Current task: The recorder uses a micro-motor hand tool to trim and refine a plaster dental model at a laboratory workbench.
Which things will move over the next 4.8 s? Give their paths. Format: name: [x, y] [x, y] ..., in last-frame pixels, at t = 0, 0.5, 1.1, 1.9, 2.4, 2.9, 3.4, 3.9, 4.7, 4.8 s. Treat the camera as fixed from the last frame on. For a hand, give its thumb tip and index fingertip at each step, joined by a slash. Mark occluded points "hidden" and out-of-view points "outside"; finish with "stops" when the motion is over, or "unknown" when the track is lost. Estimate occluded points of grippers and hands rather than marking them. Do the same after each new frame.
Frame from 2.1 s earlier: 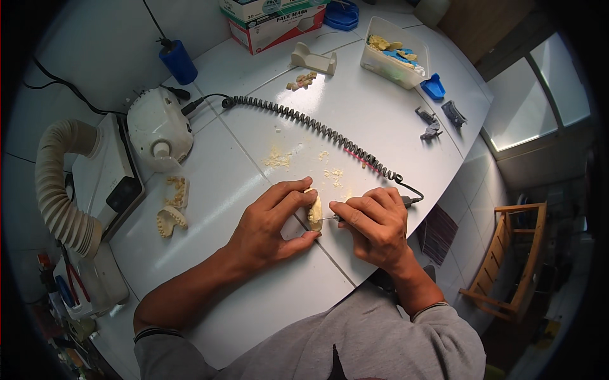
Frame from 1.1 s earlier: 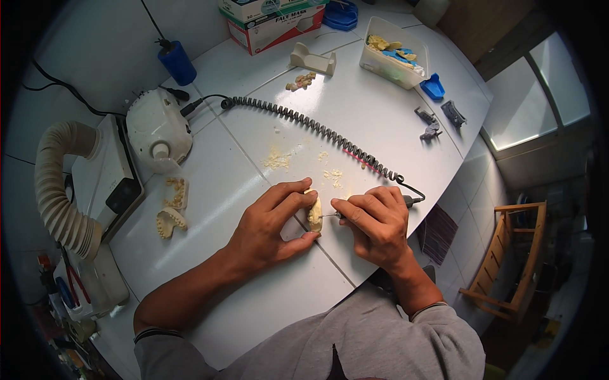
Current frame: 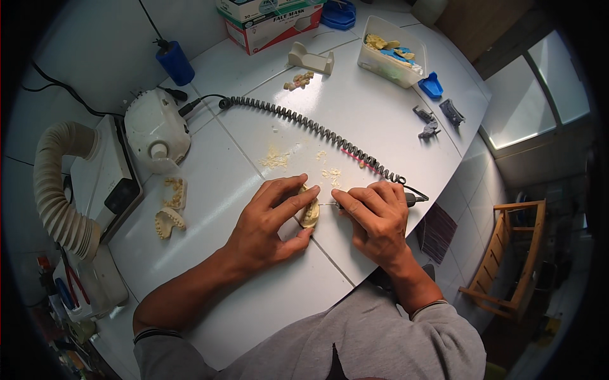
small yellow plaster dental model: [309, 210] [310, 211] hidden hidden [310, 211] [310, 211] [310, 211] [310, 210] [291, 198] [291, 197]
micro-motor handpiece with coiled cord: [374, 201] [374, 203] [373, 206] [372, 207] [373, 205] [374, 205] [372, 207] [374, 203] [386, 185] [386, 186]
right hand: [348, 209]/[338, 192] [348, 210]/[338, 193] [348, 214]/[335, 199] [347, 217]/[334, 202] [347, 213]/[336, 198] [349, 213]/[337, 197] [345, 218]/[334, 204] [346, 212]/[338, 196] [352, 192]/[353, 174] [351, 192]/[352, 174]

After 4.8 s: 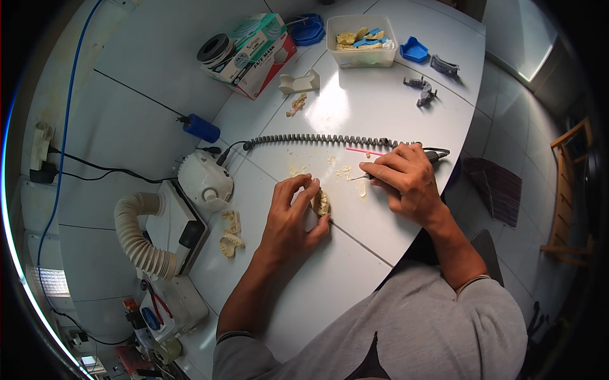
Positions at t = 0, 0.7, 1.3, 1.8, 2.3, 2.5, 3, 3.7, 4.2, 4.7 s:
small yellow plaster dental model: [322, 201] [322, 203] [319, 203] [321, 203] [297, 133] [277, 115] [288, 140] [310, 146] [316, 144] [306, 138]
micro-motor handpiece with coiled cord: [401, 165] [400, 165] [401, 166] [401, 165] [371, 64] [331, 77] [347, 100] [353, 131] [351, 131] [348, 115]
left hand: [320, 218]/[320, 182] [322, 219]/[317, 183] [319, 218]/[319, 183] [328, 219]/[315, 189] [298, 143]/[295, 116] [267, 118]/[272, 103] [300, 146]/[282, 121] [334, 166]/[295, 123] [340, 164]/[304, 121] [320, 153]/[293, 116]
right hand: [372, 181]/[364, 166] [371, 182]/[364, 165] [372, 182]/[364, 166] [374, 181]/[365, 166] [348, 71]/[331, 59] [309, 85]/[302, 78] [321, 121]/[332, 108] [340, 157]/[304, 156] [332, 155]/[310, 142] [328, 136]/[334, 125]

